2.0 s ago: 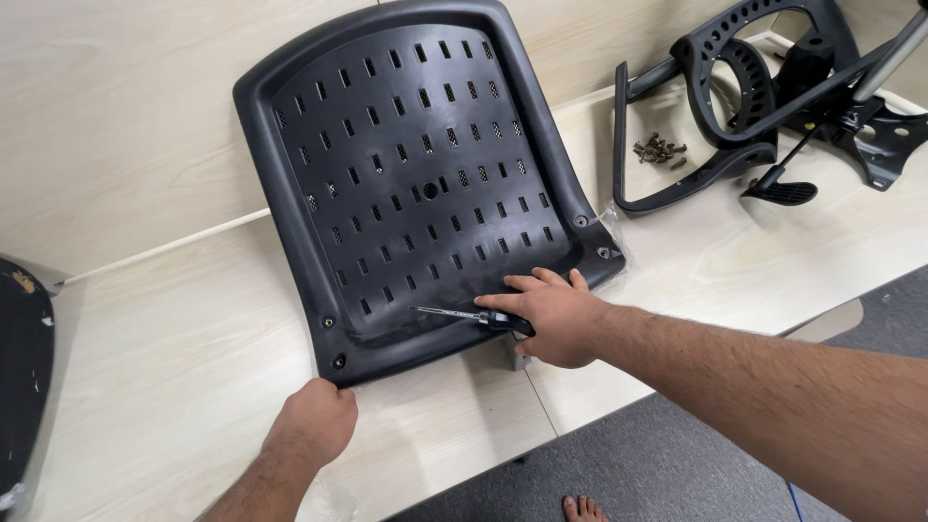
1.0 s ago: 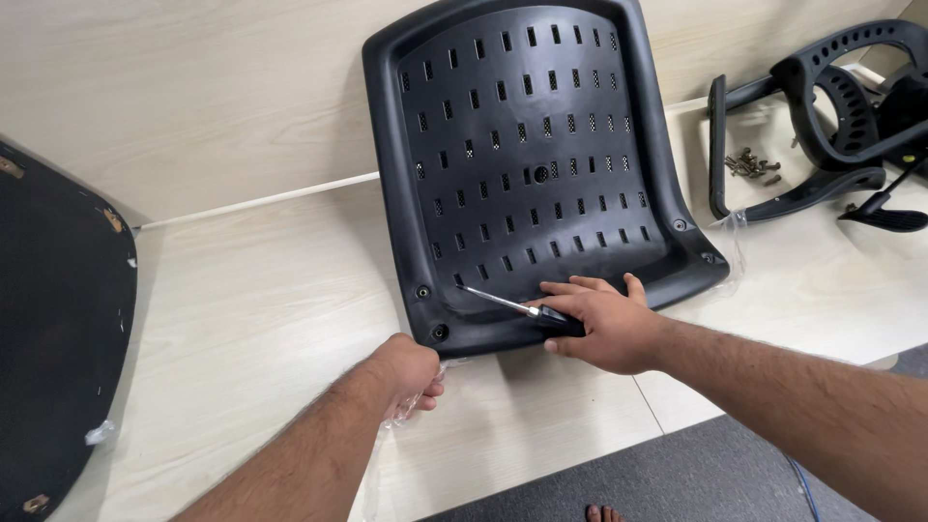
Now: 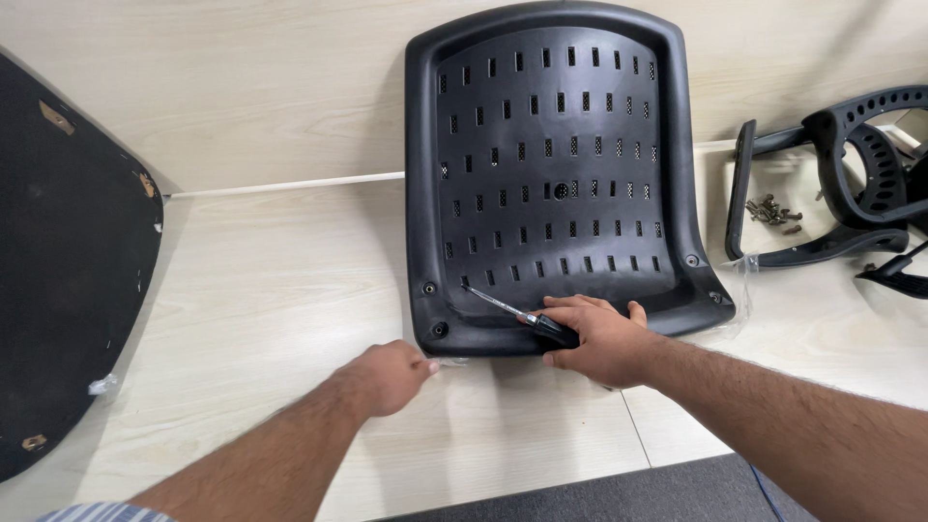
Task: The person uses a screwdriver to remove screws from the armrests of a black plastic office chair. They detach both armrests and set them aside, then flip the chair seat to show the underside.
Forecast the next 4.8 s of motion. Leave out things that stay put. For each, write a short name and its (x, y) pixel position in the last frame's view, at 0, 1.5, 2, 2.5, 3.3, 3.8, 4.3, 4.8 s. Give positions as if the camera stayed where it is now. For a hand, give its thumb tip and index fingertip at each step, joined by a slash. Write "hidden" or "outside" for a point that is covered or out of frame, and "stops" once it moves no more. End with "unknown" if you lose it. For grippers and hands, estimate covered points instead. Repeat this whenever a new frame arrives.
black slotted plastic chair backrest: (554, 188) (542, 209) (547, 233) (604, 85) outside (825, 27) (830, 29) (835, 8)
black-handled screwdriver: (531, 319) (688, 300) (787, 330) (901, 247) outside outside outside outside
clear plastic wrap: (447, 362) (402, 376) (439, 447) (439, 376) (724, 153) (747, 132) (757, 87) (759, 81)
left hand: (438, 364)/(419, 379) (429, 274)/(409, 276) (457, 276)/(451, 271) (471, 151)/(476, 128) outside (748, 4)/outside outside (707, 56)/(668, 52)
right hand: (548, 362)/(535, 327) (646, 324)/(655, 336) (704, 340)/(728, 353) (804, 239)/(812, 251) outside/(923, 92) (893, 88)/(901, 91) (914, 154)/(926, 143) (889, 167)/(903, 162)

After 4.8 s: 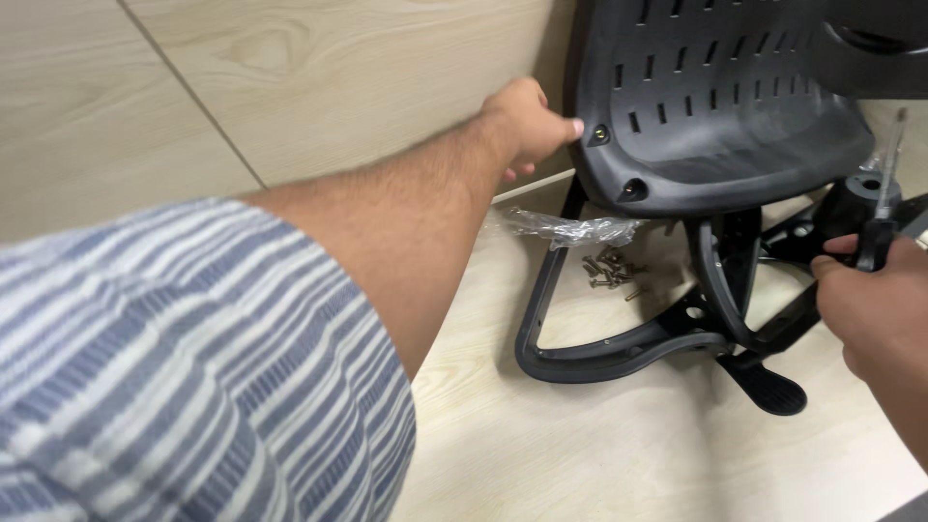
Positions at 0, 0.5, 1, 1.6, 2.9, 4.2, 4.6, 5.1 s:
black slotted plastic chair backrest: (718, 87) (678, 114) stops
black-handled screwdriver: (880, 225) (599, 276) (162, 460) outside (300, 433) (233, 427) (199, 478) (187, 486)
left hand: (579, 128)/(539, 114) (335, 364)/(326, 349) outside outside outside outside outside/(42, 458) outside/(36, 463)
right hand: (813, 257)/(829, 249) (579, 319)/(593, 323) (173, 506)/(184, 497) outside (261, 481)/(308, 488) (222, 470)/(245, 428) (187, 510)/(209, 424) outside/(199, 434)

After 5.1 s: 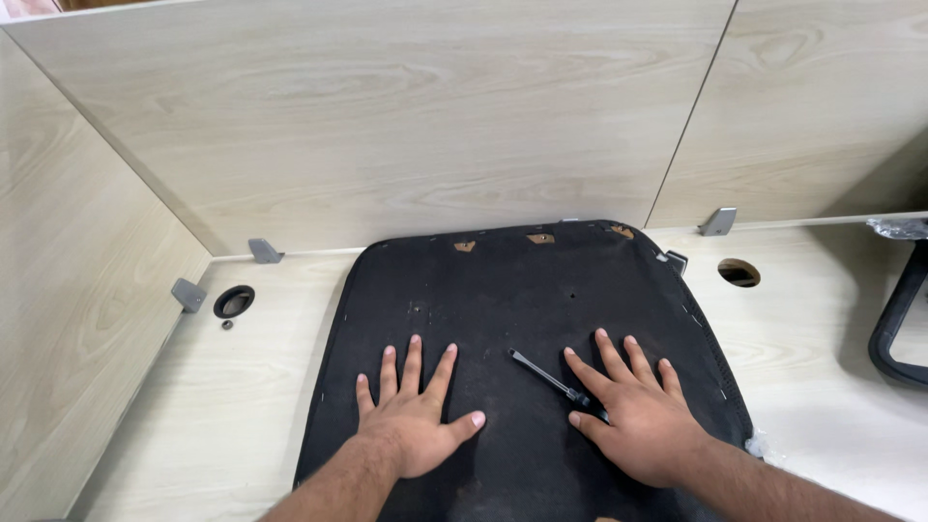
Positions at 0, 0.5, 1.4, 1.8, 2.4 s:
black-handled screwdriver: (571, 394) (591, 402) (756, 397) outside outside
left hand: (484, 418)/(452, 351) (482, 391)/(467, 338) (650, 391)/(632, 323) outside/(911, 337) outside
right hand: (575, 419)/(571, 357) (583, 432)/(590, 368) (752, 426)/(750, 393) outside outside

